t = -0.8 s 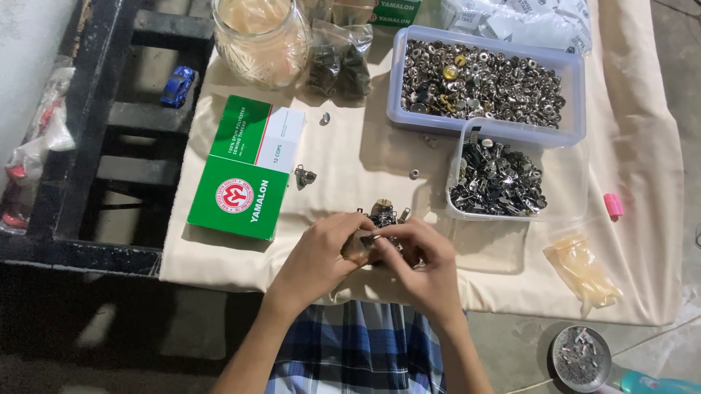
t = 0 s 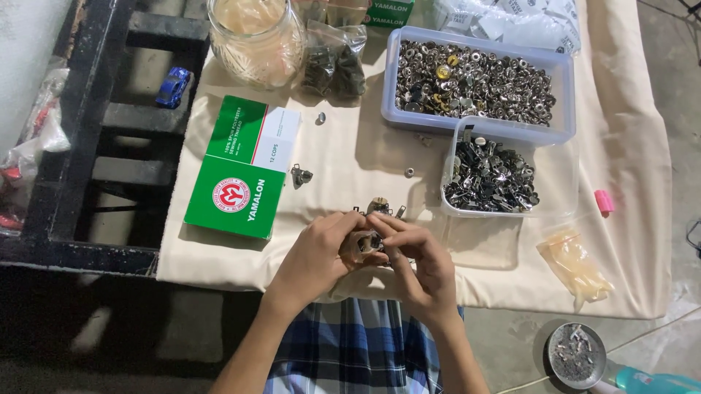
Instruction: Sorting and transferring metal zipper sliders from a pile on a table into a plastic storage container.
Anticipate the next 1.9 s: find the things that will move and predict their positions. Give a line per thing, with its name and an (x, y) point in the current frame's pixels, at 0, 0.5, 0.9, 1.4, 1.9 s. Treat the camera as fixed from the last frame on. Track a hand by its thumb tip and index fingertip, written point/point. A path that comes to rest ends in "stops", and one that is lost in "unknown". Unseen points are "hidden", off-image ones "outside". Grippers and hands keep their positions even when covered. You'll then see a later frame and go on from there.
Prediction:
small clear plastic bag: (359, 248) (328, 223) (324, 218) (325, 223) (346, 229)
left hand: (383, 260)/(364, 236) (322, 198)/(342, 211) (350, 213)/(331, 203) (348, 212)/(341, 196) (372, 229)/(370, 216)
right hand: (392, 250)/(385, 244) (417, 221)/(407, 213) (403, 224)/(398, 200) (388, 223)/(389, 212) (409, 225)/(406, 213)

